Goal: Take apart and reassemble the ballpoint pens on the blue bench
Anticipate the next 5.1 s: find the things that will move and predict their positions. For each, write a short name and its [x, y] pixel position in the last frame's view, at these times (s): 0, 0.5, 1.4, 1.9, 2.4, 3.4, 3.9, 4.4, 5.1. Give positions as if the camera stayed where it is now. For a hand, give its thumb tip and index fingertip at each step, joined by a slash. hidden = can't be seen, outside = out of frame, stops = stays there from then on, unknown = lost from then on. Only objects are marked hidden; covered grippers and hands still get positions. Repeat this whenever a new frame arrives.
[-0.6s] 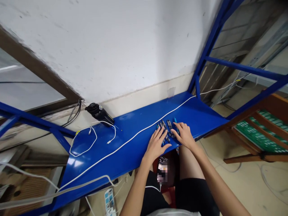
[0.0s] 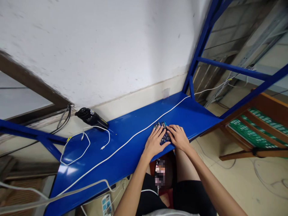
light blue ballpoint pen: [166, 127] [167, 128] [170, 129] [170, 129] [170, 129] [174, 130] [174, 121] stops
light blue ballpoint pen: [156, 129] [156, 131] [157, 136] [157, 136] [157, 136] [157, 132] [161, 131] [160, 131] [143, 142]
left hand: [169, 143]/[167, 130] [170, 145]/[168, 133] [134, 152]/[135, 146] [127, 149]/[126, 145] [126, 150]/[126, 146] [125, 150]/[126, 148] [125, 150]/[127, 147] [127, 149]/[128, 146] [139, 142]/[142, 139]
right hand: [168, 132]/[165, 127] [169, 132]/[166, 130] [173, 128]/[171, 128] [173, 128]/[172, 128] [173, 128]/[172, 128] [160, 136]/[159, 135] [168, 134]/[167, 133] [163, 135]/[162, 134] [147, 144]/[143, 146]

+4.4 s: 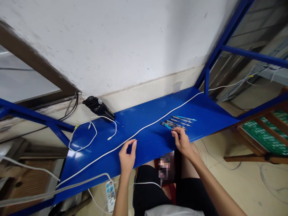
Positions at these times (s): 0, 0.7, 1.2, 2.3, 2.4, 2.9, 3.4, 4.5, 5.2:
light blue ballpoint pen: [169, 127] [151, 137] [150, 137] [151, 138] [150, 138] [148, 137] [147, 135] [152, 137] [151, 137]
left hand: [135, 142]/[136, 140] [147, 136]/[150, 134] [148, 136]/[149, 136] [150, 136]/[150, 137] [150, 136]/[150, 137] [147, 136]/[147, 137] [141, 135]/[141, 134] [154, 139]/[152, 136] [153, 138]/[152, 136]
right hand: [174, 132]/[173, 130] [156, 139]/[152, 140] [155, 140]/[151, 137] [156, 139]/[153, 138] [155, 139]/[153, 138] [156, 139]/[153, 139] [156, 137]/[152, 135] [156, 140]/[155, 138] [156, 141]/[153, 139]

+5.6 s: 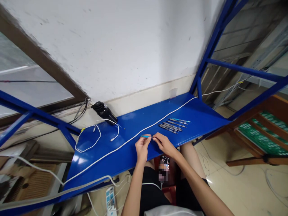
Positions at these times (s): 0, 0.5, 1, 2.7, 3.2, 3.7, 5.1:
light blue ballpoint pen: [148, 137] [149, 137] [150, 139] [164, 123] [144, 115] [138, 118] [141, 119]
black and grey ballpoint pen: [168, 128] [168, 128] [168, 128] [168, 128] [168, 128] [168, 128] [153, 137]
right hand: [154, 139]/[152, 140] [153, 139]/[153, 142] [154, 140]/[154, 139] [171, 113]/[162, 118] [143, 120]/[141, 114] [139, 126]/[138, 120] [160, 138]/[155, 136]

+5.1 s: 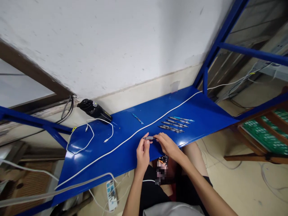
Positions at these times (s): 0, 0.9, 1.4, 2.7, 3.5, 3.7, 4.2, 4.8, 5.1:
left hand: [148, 141]/[149, 135] [148, 140]/[145, 139] [151, 141]/[149, 141] [145, 138]/[145, 139] [141, 138]/[141, 139] [140, 138]/[140, 139] [146, 139]/[145, 139] [152, 141]/[151, 139] [154, 142]/[152, 141]

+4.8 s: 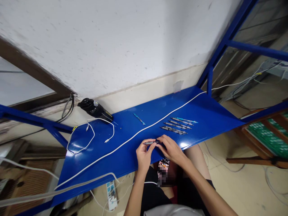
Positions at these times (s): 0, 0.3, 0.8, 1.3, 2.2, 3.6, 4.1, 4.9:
black and grey ballpoint pen: [152, 143] [151, 144] [152, 144] [151, 144] [151, 144] [156, 149] [169, 154] [214, 146]
left hand: [154, 143]/[153, 141] [156, 144]/[154, 143] [156, 144]/[155, 143] [156, 144]/[154, 142] [155, 144]/[154, 142] [159, 150]/[160, 149] [169, 163]/[166, 147] [154, 154]/[156, 149]
right hand: [158, 145]/[156, 142] [159, 145]/[156, 144] [159, 146]/[155, 141] [159, 146]/[155, 143] [159, 145]/[155, 143] [163, 145]/[165, 151] [187, 148]/[176, 154] [237, 137]/[230, 149]

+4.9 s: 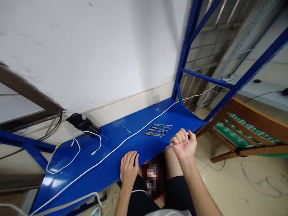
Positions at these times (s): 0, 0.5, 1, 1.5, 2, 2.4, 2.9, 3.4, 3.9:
black and grey ballpoint pen: [179, 140] [160, 133] [125, 122] [125, 128] stops
black and grey ballpoint pen: [153, 135] [153, 135] [153, 135] [153, 135] [149, 135] [147, 129] [135, 139] [131, 147] [131, 148]
left hand: [137, 157]/[139, 152] [137, 157]/[139, 153] [135, 156]/[137, 153] [135, 157]/[137, 154] [135, 157]/[137, 155] [134, 158]/[137, 154] [128, 145]/[131, 137] [131, 145]/[135, 141] [131, 146]/[132, 143]
right hand: [187, 129]/[187, 140] [163, 125]/[156, 130] [124, 128]/[124, 124] [131, 134]/[131, 130] [152, 135]/[153, 135] [149, 131]/[146, 136] [138, 141]/[138, 147] [134, 146]/[135, 152] [133, 148]/[134, 153]

